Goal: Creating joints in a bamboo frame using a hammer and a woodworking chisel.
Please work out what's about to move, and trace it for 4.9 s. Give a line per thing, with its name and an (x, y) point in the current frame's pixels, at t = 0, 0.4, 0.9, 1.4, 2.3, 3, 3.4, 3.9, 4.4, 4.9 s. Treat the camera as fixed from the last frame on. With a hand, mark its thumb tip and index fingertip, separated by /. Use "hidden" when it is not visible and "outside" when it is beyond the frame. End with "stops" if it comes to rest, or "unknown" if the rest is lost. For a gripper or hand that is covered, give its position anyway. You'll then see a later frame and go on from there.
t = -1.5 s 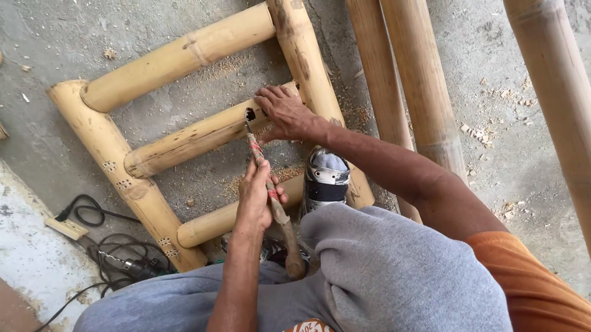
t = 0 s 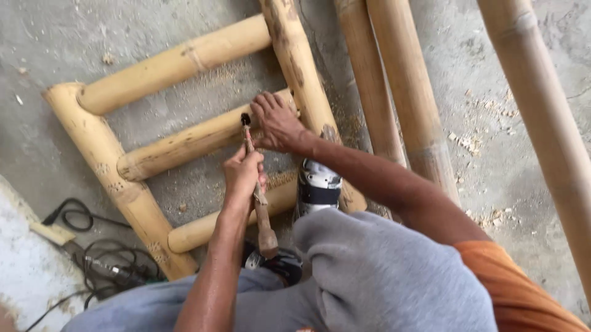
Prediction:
wooden-handled carving knife: (259, 192) (249, 173) (269, 185) (278, 175) (270, 188) (257, 177) (250, 181) (240, 183) (248, 163) (218, 169)
left hand: (259, 149)/(251, 136) (249, 138)/(249, 138) (262, 149)/(259, 140) (264, 142)/(262, 143) (261, 150)/(257, 135) (256, 145)/(253, 135) (252, 143)/(253, 134) (247, 148)/(251, 129) (252, 130)/(251, 133) (233, 125)/(237, 130)
right hand: (248, 133)/(258, 96) (243, 138)/(254, 97) (252, 137)/(255, 93) (249, 137)/(251, 97) (251, 144)/(255, 95) (243, 132)/(262, 101) (242, 136)/(260, 92) (250, 134)/(262, 89) (257, 125)/(261, 91) (253, 126)/(263, 95)

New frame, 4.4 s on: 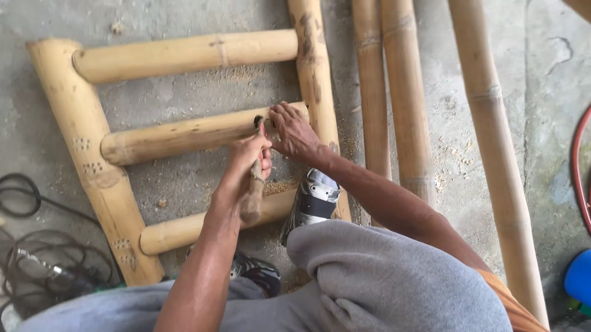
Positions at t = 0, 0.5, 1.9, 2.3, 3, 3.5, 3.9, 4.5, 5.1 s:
wooden-handled carving knife: (256, 175) (225, 176) (250, 204) (226, 99) (312, 75) (271, 77) (242, 68) (261, 79) (237, 66)
left hand: (268, 143)/(266, 146) (252, 134)/(254, 140) (265, 164)/(261, 158) (263, 139)/(262, 119) (315, 78)/(306, 87) (281, 68)/(278, 67) (259, 61)/(262, 78) (291, 88)/(287, 99) (253, 63)/(256, 79)
right hand: (263, 139)/(273, 108) (261, 139)/(275, 112) (260, 150)/(275, 118) (263, 116)/(260, 114) (277, 131)/(277, 124) (260, 120)/(263, 115) (267, 112)/(260, 114) (271, 123)/(270, 118) (268, 112)/(263, 113)

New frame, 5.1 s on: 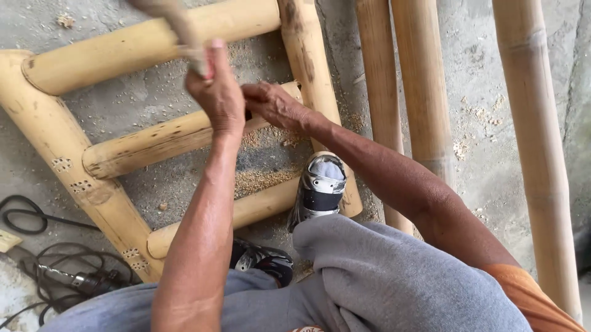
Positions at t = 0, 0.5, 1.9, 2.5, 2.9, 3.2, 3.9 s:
wooden-handled carving knife: (191, 48) outside outside (206, 316) (223, 316) (213, 311) hidden
left hand: (210, 43)/(219, 61) outside outside (220, 319)/(217, 324) (224, 324)/(223, 319) (217, 312)/(211, 304) (156, 276)/(144, 273)
right hand: (244, 96)/(240, 97) (269, 110)/(271, 104) (310, 168)/(316, 158) (321, 154)/(330, 137) (315, 134)/(326, 110) (322, 126)/(334, 105) (548, 94)/(538, 75)

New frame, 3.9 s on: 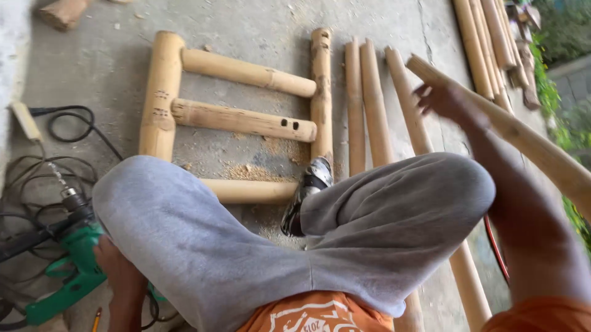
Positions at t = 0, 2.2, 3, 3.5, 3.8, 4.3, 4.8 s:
bamboo frame: (245, 122) (215, 60) (238, 83) (217, 77) (210, 76) (214, 81) (214, 81)
left hand: (146, 252)/(134, 246) (250, 198)/(220, 212) (181, 134)/(170, 138) (177, 143)/(171, 151) (185, 147)/(181, 155) (202, 160)/(202, 167) (161, 217)/(160, 224)
right hand: (418, 97)/(414, 95) (267, 101)/(280, 112) (301, 116)/(301, 121) (281, 98)/(287, 108) (271, 97)/(284, 96) (224, 153)/(234, 145) (235, 160)/(232, 134)

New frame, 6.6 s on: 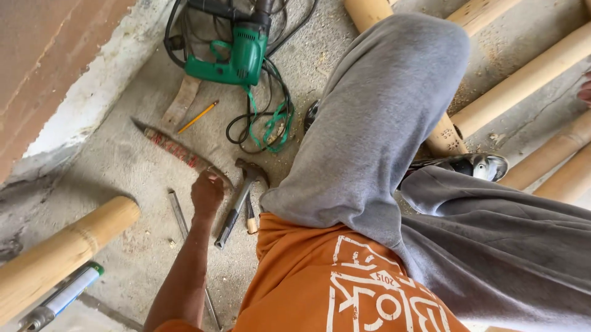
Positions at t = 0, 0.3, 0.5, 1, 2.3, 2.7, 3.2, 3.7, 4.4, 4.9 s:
claw hammer: (238, 201) (238, 201) (272, 184) hidden (590, 302) outside outside outside outside outside
wooden-handled chisel: (250, 214) hidden hidden hidden (518, 287) (449, 212) (535, 137) (572, 101) outside outside
left hand: (221, 178)/(219, 177) (257, 198)/(243, 187) (249, 200)/(239, 187) (230, 225)/(218, 220) (512, 175)/(489, 169) (455, 164)/(438, 166) (520, 109)/(511, 119) (561, 82)/(552, 97) outside outside

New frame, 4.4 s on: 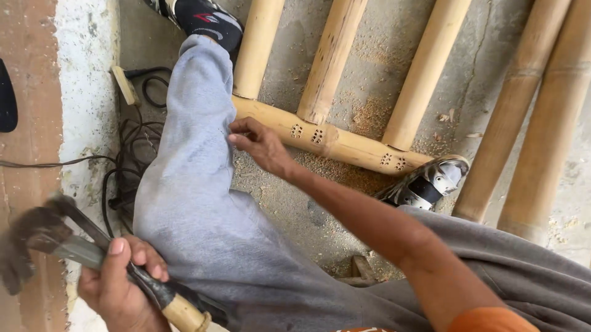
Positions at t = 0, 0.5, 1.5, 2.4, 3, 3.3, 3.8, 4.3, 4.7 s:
claw hammer: (106, 263) (103, 251) (104, 246) (107, 245) (103, 248) (97, 255) (98, 257) (106, 254) (109, 266)
wooden-handled chisel: (143, 277) (137, 264) (138, 260) (141, 257) (135, 260) (130, 263) (132, 266) (145, 271) (151, 286)
left hand: (120, 243)/(131, 254) (113, 233)/(127, 245) (117, 226)/(129, 239) (121, 226)/(132, 241) (118, 231)/(130, 245) (115, 236)/(128, 247) (117, 239)/(132, 259) (117, 235)/(130, 246) (115, 244)/(127, 253)
right hand: (231, 142)/(230, 135) (207, 134)/(208, 129) (215, 128)/(214, 125) (217, 113)/(218, 112) (246, 118)/(251, 130) (241, 115)/(243, 117) (235, 111)/(236, 113) (258, 157)/(273, 170) (222, 170)/(227, 170)

